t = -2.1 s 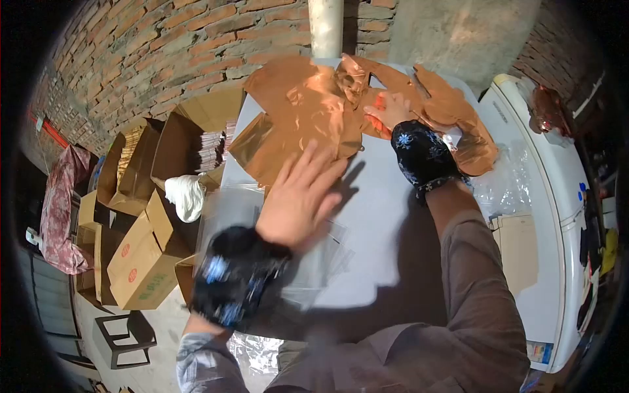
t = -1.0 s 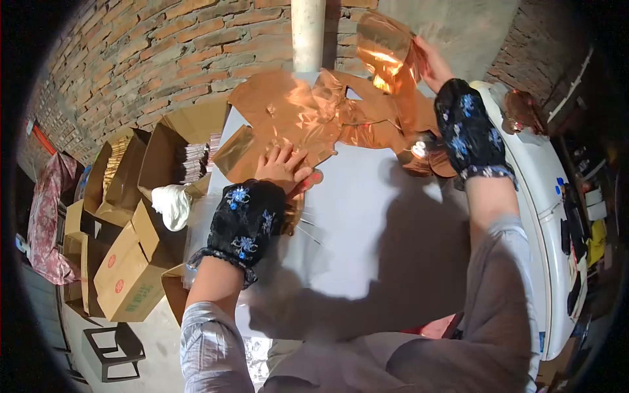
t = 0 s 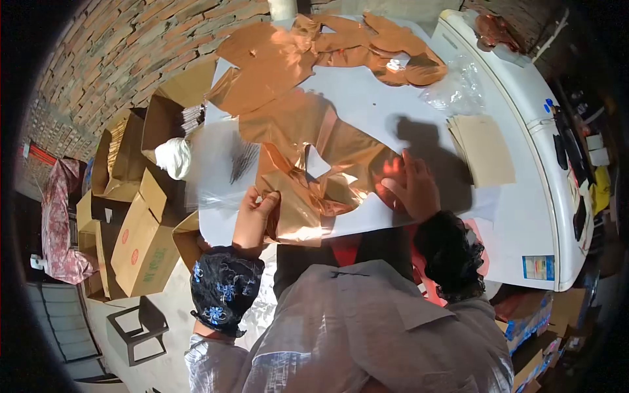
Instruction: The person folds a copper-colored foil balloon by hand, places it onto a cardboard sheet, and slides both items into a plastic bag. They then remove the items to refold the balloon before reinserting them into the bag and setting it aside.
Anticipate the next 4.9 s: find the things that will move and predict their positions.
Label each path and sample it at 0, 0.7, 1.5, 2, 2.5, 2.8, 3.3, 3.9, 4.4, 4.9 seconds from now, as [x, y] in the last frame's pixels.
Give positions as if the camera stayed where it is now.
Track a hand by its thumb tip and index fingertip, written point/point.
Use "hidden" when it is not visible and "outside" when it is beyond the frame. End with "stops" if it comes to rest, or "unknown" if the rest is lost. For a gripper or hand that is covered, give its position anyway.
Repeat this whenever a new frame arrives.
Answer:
copper foil letter A balloon: [324, 162] [360, 163] [311, 145] stops
copper foil letter balloon: [260, 84] [260, 84] [260, 84] [260, 84] [260, 84] [260, 84] [260, 97] [255, 87] [261, 93] [253, 90]
copper foil letter balloon: hidden hidden hidden [288, 111] [292, 37] [301, 30] [318, 31] [337, 32] [313, 36] [348, 33]
left hand: [275, 191]/[274, 188] [293, 171]/[286, 172] [263, 161]/[257, 160] [248, 172]/[247, 171] [248, 164]/[246, 164] [250, 165]/[247, 163] [239, 106]/[233, 95] [198, 67]/[194, 70] [197, 88]/[184, 82] [193, 84]/[193, 87]
right hand: [389, 179]/[406, 152] [428, 168]/[435, 168] [325, 121]/[321, 101] [265, 93]/[265, 90] [292, 31]/[299, 26] [299, 23]/[304, 22] [317, 24]/[321, 26] [345, 18]/[347, 24] [301, 30]/[298, 26] [379, 10]/[376, 17]

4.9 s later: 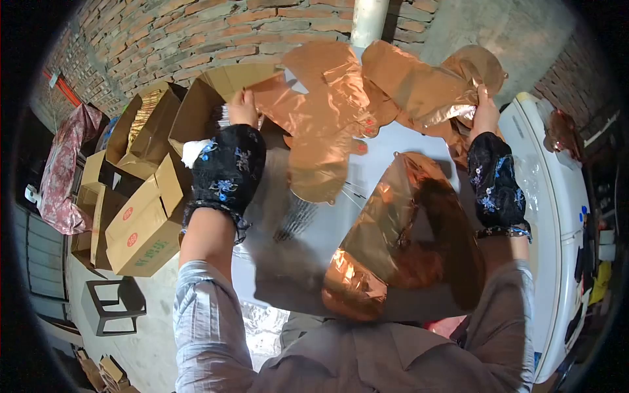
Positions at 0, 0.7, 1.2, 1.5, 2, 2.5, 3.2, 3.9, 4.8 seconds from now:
copper foil letter balloon: [316, 123] [363, 97] [485, 204] [423, 221] [193, 236] [336, 226] [435, 239] [463, 257] [443, 215]
copper foil letter balloon: [428, 88] [444, 121] [467, 133] [466, 94] [467, 115] stops
left hand: [250, 91]/[248, 94] outside [497, 61]/[480, 82] [297, 50]/[318, 53] [108, 236]/[112, 202] [303, 160]/[312, 139] [373, 250]/[375, 226] [421, 250]/[415, 248] [415, 201]/[416, 203]
right hand: [480, 87]/[473, 92] [511, 140]/[508, 137] [526, 170]/[523, 164] [522, 84]/[516, 84] [326, 115]/[311, 107] [431, 125]/[367, 138] [486, 162]/[473, 158] [534, 159]/[520, 153] [480, 216]/[470, 218]

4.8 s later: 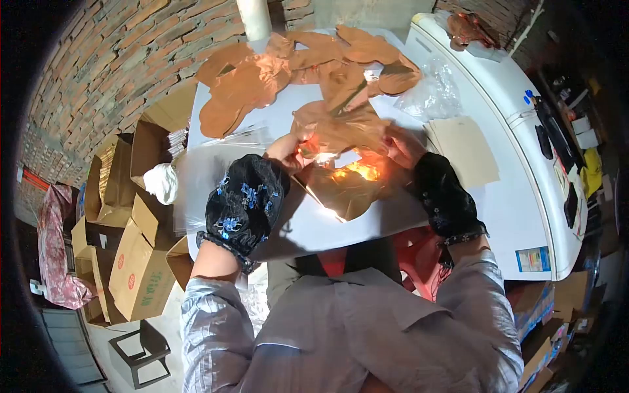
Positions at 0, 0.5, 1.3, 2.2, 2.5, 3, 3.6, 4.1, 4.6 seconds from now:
copper foil letter balloon: [342, 133] [345, 131] [337, 137] [331, 168] [330, 159] [332, 169] [325, 167] stops
left hand: [312, 131]/[317, 134] [349, 175]/[341, 147] [325, 189]/[332, 173] [275, 227]/[283, 218] [278, 211]/[282, 198] [281, 216]/[300, 194] [319, 256]/[323, 211] [316, 243]/[325, 214] [318, 241]/[324, 217]
right hand: [383, 121]/[377, 128] [383, 111]/[384, 111] [375, 132]/[374, 132] [382, 182]/[377, 188] [372, 166]/[368, 169] [377, 192]/[371, 193] [361, 194]/[355, 194] [362, 197]/[357, 198] [374, 197]/[369, 197]

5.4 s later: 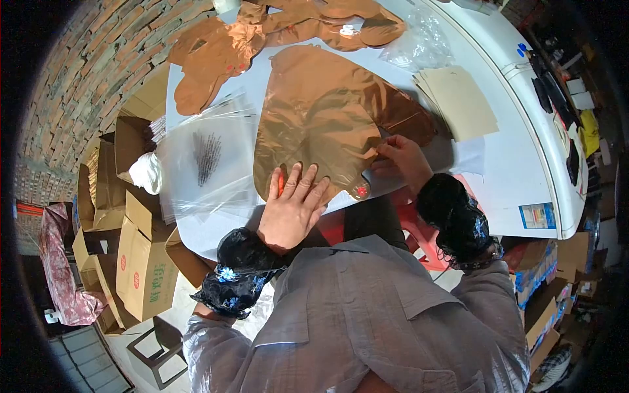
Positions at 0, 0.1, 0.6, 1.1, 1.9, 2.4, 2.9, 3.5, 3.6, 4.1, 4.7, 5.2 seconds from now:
copper foil letter balloon: [356, 15] [356, 15] [356, 15] [356, 15] [356, 15] [356, 15] [356, 15] [349, 11] [351, 11] [350, 10] outside outside
right hand: [379, 144]/[378, 146] [379, 142]/[377, 144] [379, 144]/[377, 144] [382, 147]/[381, 146] [408, 135]/[406, 135] [417, 128]/[412, 123] [378, 42]/[378, 37] [375, 22]/[377, 19] [375, 21]/[380, 16] [370, 3]/[379, 11] outside outside

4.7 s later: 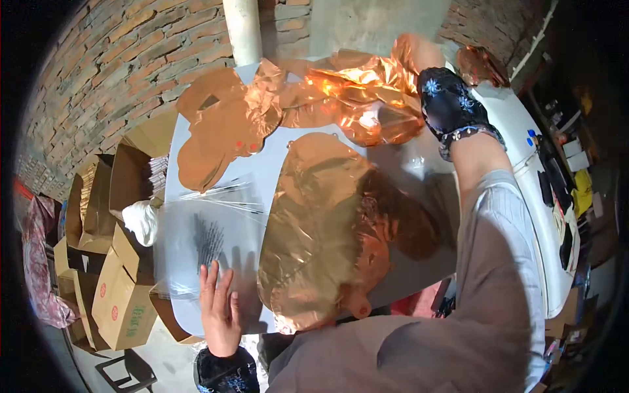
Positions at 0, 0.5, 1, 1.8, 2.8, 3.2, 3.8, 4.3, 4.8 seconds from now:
copper foil letter balloon: [371, 81] [381, 49] [336, 215] [333, 257] [340, 262] [343, 261] [340, 263] [338, 258] [338, 256]
left hand: [231, 296]/[230, 275] [235, 294]/[236, 273] [278, 312]/[275, 290] [294, 262]/[305, 245] [304, 284]/[312, 264] [299, 274]/[314, 267] [295, 274]/[310, 265] [295, 277]/[305, 267] [296, 278]/[304, 266]
right hand: [397, 45]/[404, 48] [396, 8]/[397, 12] [345, 164]/[336, 154] [329, 316]/[322, 307] [331, 304]/[320, 296] [331, 335]/[328, 317] [390, 309]/[393, 299] [394, 303]/[395, 295] [394, 299]/[395, 291]

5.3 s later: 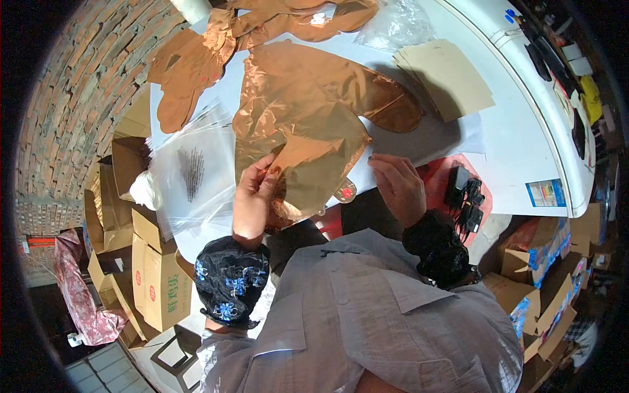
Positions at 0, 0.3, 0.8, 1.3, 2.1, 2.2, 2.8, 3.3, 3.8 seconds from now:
copper foil letter balloon: [302, 136] [301, 136] [300, 137] [288, 137] [287, 142] [288, 143] [289, 149] stops
left hand: [273, 174]/[273, 158] [271, 177]/[271, 159] [269, 179]/[268, 161] [318, 197]/[314, 167] [271, 199]/[265, 174] [253, 197]/[246, 175] [221, 188]/[216, 182] [245, 178]/[227, 175] [246, 175]/[229, 172]
right hand: [377, 173]/[374, 163] [378, 171]/[375, 162] [379, 171]/[375, 161] [332, 136]/[324, 120] [311, 126]/[307, 114] [311, 127]/[307, 114] stops

